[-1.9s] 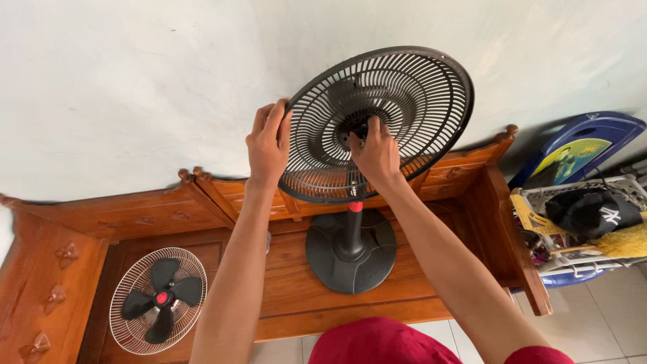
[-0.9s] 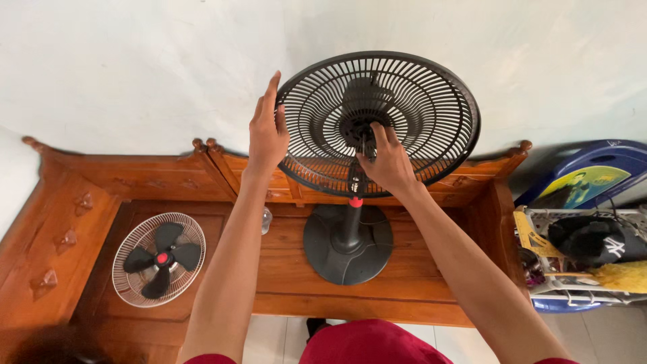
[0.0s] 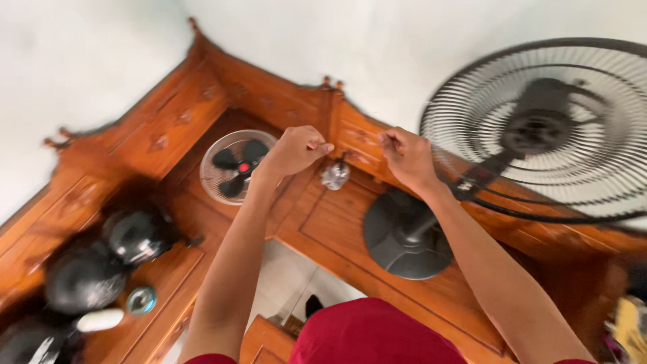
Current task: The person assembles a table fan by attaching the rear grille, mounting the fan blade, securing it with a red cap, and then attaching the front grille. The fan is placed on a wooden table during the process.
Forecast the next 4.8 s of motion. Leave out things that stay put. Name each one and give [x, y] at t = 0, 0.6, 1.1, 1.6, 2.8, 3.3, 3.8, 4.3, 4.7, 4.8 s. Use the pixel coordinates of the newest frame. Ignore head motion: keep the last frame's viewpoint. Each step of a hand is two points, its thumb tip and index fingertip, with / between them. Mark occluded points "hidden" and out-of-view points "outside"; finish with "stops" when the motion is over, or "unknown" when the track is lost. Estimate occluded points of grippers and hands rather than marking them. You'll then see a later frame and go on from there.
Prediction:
black fan blade: [243, 169] [243, 169] [243, 169] [234, 200] [296, 201] [339, 214] [377, 246] [471, 236] [505, 251] [507, 246]
red blade cap: [244, 167] [244, 167] [244, 167] [236, 201] [296, 197] [339, 208] [410, 230] [493, 273] [508, 286] [508, 280]
left hand: [330, 145]/[324, 146] [165, 187]/[167, 187] [165, 197]/[167, 199] [185, 211]/[188, 213] [263, 191]/[259, 199] [313, 208]/[310, 205] [351, 243]/[363, 227] [441, 237]/[449, 221] [472, 238]/[494, 231] [475, 235]/[496, 228]
right hand: [379, 137]/[383, 136] [232, 161]/[236, 159] [211, 186]/[214, 176] [224, 202]/[209, 191] [264, 205]/[258, 184] [321, 214]/[325, 201] [409, 234]/[398, 229] [463, 256]/[504, 245] [463, 263]/[537, 255] [467, 260]/[541, 251]

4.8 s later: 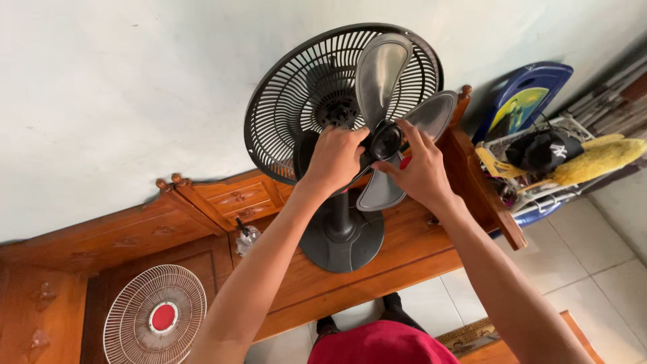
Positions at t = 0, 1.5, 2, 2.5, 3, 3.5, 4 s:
black table fan with rear grille: [337, 121] [359, 105] [357, 108] [351, 113] [354, 112] stops
black fan blade: [385, 142] [387, 131] [377, 128] [375, 124] [380, 124] [376, 119] [368, 116]
red blade cap: [405, 160] [409, 145] [394, 145] [389, 138] [392, 138] hidden hidden
left hand: [362, 149]/[367, 132] [297, 74]/[285, 52] [295, 81]/[295, 67] [296, 84]/[296, 71] [300, 84]/[298, 69] [301, 88]/[301, 72] [300, 93]/[300, 73]
right hand: [374, 167]/[399, 119] [371, 152]/[400, 117] [359, 151]/[387, 119] [355, 145]/[381, 112] [356, 143]/[382, 111] [355, 127]/[374, 120] [346, 127]/[371, 113]

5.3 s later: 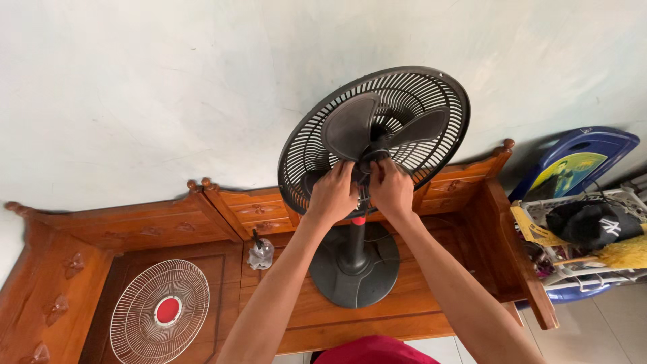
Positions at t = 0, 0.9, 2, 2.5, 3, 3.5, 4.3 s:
black fan blade: [373, 157] [366, 160] stops
left hand: [354, 184]/[352, 159] [365, 165]/[349, 178] [366, 162]/[359, 174] [366, 162]/[368, 173] [363, 162]/[368, 172] stops
right hand: [375, 164]/[379, 170] [374, 167]/[376, 164] [390, 177]/[385, 165] [387, 179]/[384, 167] [390, 179]/[383, 155] [389, 172]/[385, 157] [398, 170]/[392, 158]

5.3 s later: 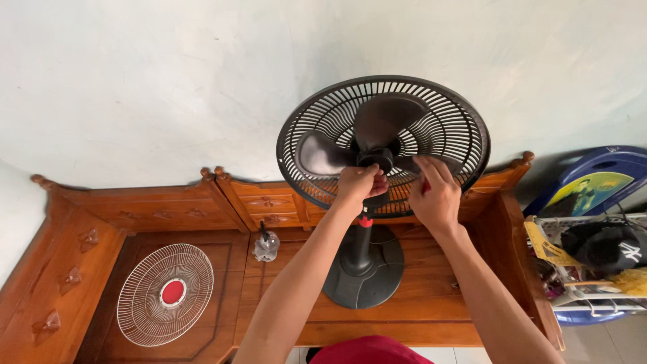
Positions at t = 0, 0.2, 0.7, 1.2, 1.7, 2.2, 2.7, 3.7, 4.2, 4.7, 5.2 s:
red blade cap: [425, 186] [423, 188] [419, 192] [416, 196] [429, 175] [409, 180] [388, 172] [389, 163] [385, 170] [391, 166] [387, 165]
left hand: [377, 165]/[381, 175] [374, 166]/[382, 174] [377, 165]/[382, 171] [384, 174]/[387, 178] [357, 155]/[343, 145] [352, 146]/[347, 153] [350, 147]/[347, 157] [347, 150]/[348, 153] [347, 149]/[349, 155] [349, 152]/[352, 144] [347, 152]/[350, 144]
right hand: [424, 173]/[417, 154] [414, 176]/[404, 148] [417, 178]/[406, 145] [416, 183]/[419, 180] [456, 167]/[425, 168] [406, 186]/[412, 176] [384, 181]/[394, 167] [387, 171]/[398, 158] [384, 176]/[393, 163] [386, 174]/[394, 161] [386, 166]/[394, 165]

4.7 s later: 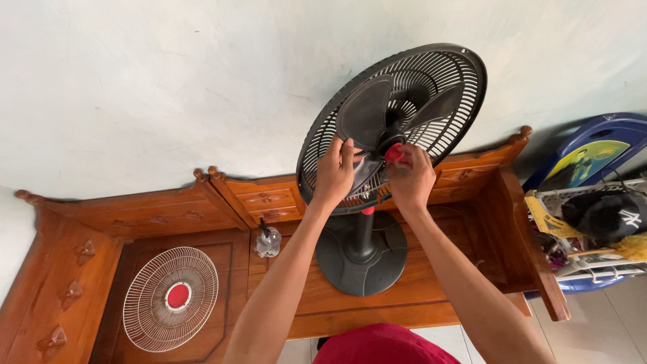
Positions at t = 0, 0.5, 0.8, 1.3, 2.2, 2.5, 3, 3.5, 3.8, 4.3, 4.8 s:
left hand: [352, 141]/[354, 134] [350, 141]/[352, 133] [350, 141]/[352, 133] [348, 142]/[346, 128] [363, 148]/[359, 163] [362, 148]/[360, 162] [362, 149]/[360, 159] [357, 149]/[357, 155] stops

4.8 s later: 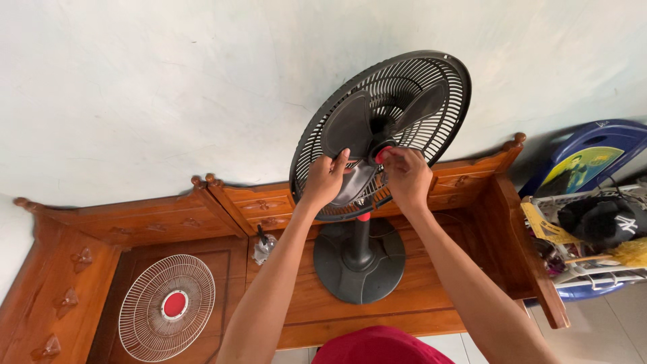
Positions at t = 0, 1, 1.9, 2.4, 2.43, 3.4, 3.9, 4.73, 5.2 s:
left hand: [349, 152]/[349, 158] [344, 151]/[344, 154] [343, 151]/[345, 156] [344, 151]/[344, 154] [343, 150]/[344, 153] [342, 150]/[346, 156] [341, 151]/[346, 161] [355, 181]/[345, 194] [345, 143]/[368, 118]

